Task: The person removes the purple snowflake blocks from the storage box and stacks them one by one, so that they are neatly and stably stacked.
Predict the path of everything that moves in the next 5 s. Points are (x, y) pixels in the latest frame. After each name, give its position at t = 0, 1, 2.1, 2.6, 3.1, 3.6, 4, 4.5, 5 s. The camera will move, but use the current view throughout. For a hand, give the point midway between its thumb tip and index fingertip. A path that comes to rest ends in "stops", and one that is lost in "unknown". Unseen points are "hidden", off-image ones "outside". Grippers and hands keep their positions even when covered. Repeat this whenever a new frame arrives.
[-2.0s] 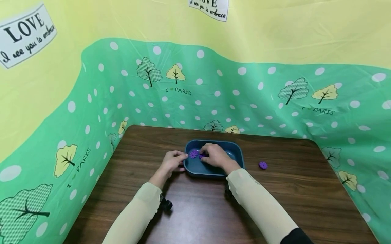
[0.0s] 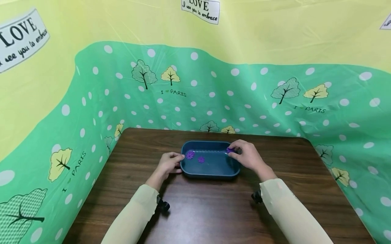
purple snowflake block: (230, 150) (246, 154) (259, 162) stops
right hand: (235, 153) (251, 156) (266, 164) (266, 165) (266, 166) (265, 165) (263, 159) (251, 152) (234, 151)

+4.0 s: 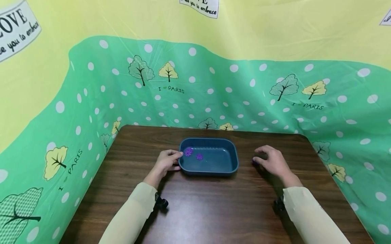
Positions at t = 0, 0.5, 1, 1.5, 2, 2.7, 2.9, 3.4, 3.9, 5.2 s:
purple snowflake block: (199, 157) (199, 157) (199, 157) (199, 157) (199, 157) (199, 157) (199, 158) (199, 158) (200, 158) (207, 152)
right hand: (262, 155) (249, 149) (232, 148) (216, 152) (208, 157) (203, 159) (203, 159) (203, 160) (204, 160) (211, 155)

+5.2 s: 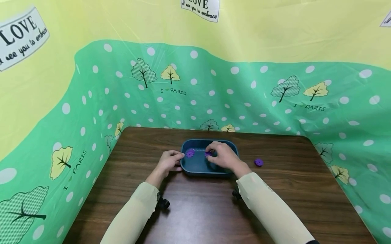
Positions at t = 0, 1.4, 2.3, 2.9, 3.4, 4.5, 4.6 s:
purple snowflake block: (208, 153) (232, 151) (253, 157) (259, 160) stops
right hand: (212, 156) (237, 153) (258, 158) (266, 161) stops

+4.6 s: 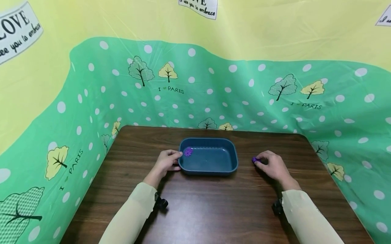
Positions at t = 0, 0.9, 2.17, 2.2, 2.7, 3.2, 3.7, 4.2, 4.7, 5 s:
right hand: (264, 162) (257, 148) (211, 149) (210, 149) (202, 154) (197, 155) (192, 155) stops

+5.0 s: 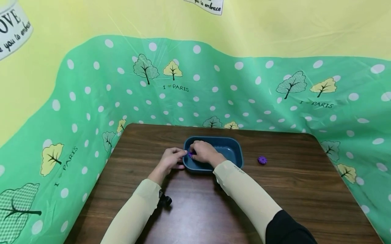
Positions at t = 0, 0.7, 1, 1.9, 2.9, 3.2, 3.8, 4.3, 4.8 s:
purple snowflake block: (191, 154) (194, 151) (199, 149) (219, 145) (239, 149) (247, 152) (260, 156) (263, 160) (262, 160)
right hand: (196, 156) (198, 153) (204, 150) (225, 146) (247, 151) (253, 153) (267, 158) (271, 162) (270, 163)

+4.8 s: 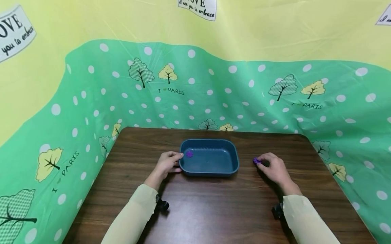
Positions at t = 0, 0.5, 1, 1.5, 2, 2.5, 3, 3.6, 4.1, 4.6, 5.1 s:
right hand: (265, 163) (265, 163) (267, 157) (252, 147) (227, 144) (209, 150) (198, 154) (195, 156) stops

